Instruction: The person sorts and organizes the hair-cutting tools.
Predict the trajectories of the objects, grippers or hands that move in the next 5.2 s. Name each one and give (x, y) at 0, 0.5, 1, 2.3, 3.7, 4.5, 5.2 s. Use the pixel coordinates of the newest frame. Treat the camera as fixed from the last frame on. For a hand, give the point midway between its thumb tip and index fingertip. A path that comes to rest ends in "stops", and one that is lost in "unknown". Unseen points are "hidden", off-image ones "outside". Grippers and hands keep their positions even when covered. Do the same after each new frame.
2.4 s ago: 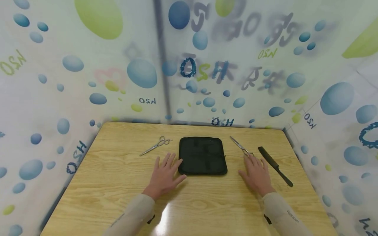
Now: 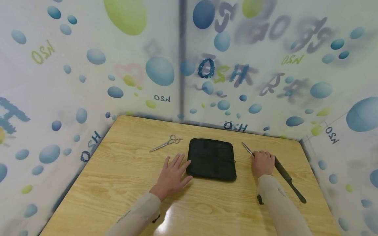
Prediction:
silver thinning scissors: (252, 153) (250, 154) (248, 154) (248, 159) (243, 154) (229, 154) (215, 156)
left hand: (188, 169) (186, 168) (186, 168) (188, 167) (192, 166) (195, 162) (201, 161)
right hand: (251, 155) (248, 156) (248, 156) (247, 164) (240, 156) (225, 154) (210, 155)

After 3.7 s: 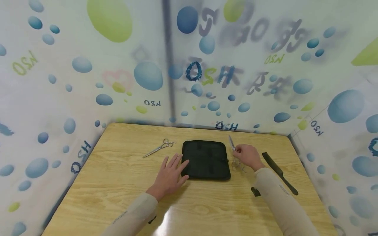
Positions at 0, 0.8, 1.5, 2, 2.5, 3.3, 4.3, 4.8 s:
silver thinning scissors: (235, 153) (221, 154) (207, 157) (203, 157) (202, 156) (199, 156) (195, 160) (187, 159)
left hand: (185, 168) (188, 163) (194, 162) (197, 163) (197, 165) (194, 164) (190, 163) (181, 162)
right hand: (232, 154) (217, 153) (203, 156) (200, 156) (198, 157) (196, 158) (201, 159) (214, 156)

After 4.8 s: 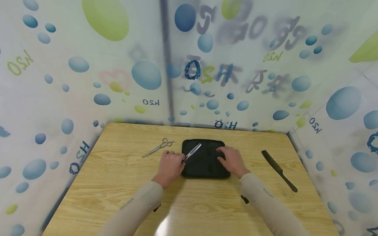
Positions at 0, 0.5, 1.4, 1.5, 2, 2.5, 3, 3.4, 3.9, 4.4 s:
silver thinning scissors: (186, 158) (180, 158) (176, 159) (176, 158) (176, 157) (175, 159) (178, 159) (179, 159) stops
black zippered tool case: (204, 159) (204, 159) (205, 158) (205, 159) (204, 162) (203, 168) stops
left hand: (181, 161) (174, 161) (172, 164) (172, 164) (172, 163) (170, 163) (172, 163) (174, 163) (174, 161) (175, 160)
right hand: (214, 155) (221, 153) (220, 158) (220, 158) (219, 162) (218, 167) stops

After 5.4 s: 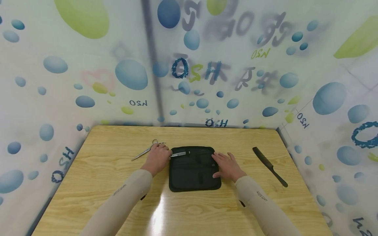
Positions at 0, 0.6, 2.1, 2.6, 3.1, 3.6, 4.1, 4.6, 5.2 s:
silver thinning scissors: (172, 155) (174, 155) (179, 155) stops
left hand: (167, 158) (168, 158) (172, 157) stops

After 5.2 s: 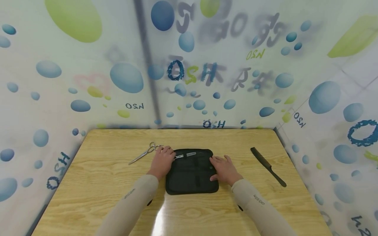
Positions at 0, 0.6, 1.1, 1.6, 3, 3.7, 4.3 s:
silver thinning scissors: (180, 157) (181, 156) (183, 155) (184, 155) (185, 155) stops

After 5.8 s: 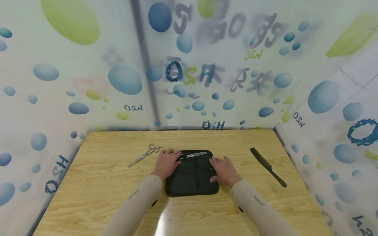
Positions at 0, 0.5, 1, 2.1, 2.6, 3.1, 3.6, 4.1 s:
left hand: (178, 157) (178, 157) (178, 158) (165, 155) (147, 154) (142, 155) stops
right hand: (207, 170) (207, 170) (207, 170) (207, 169) (209, 163) (211, 161) stops

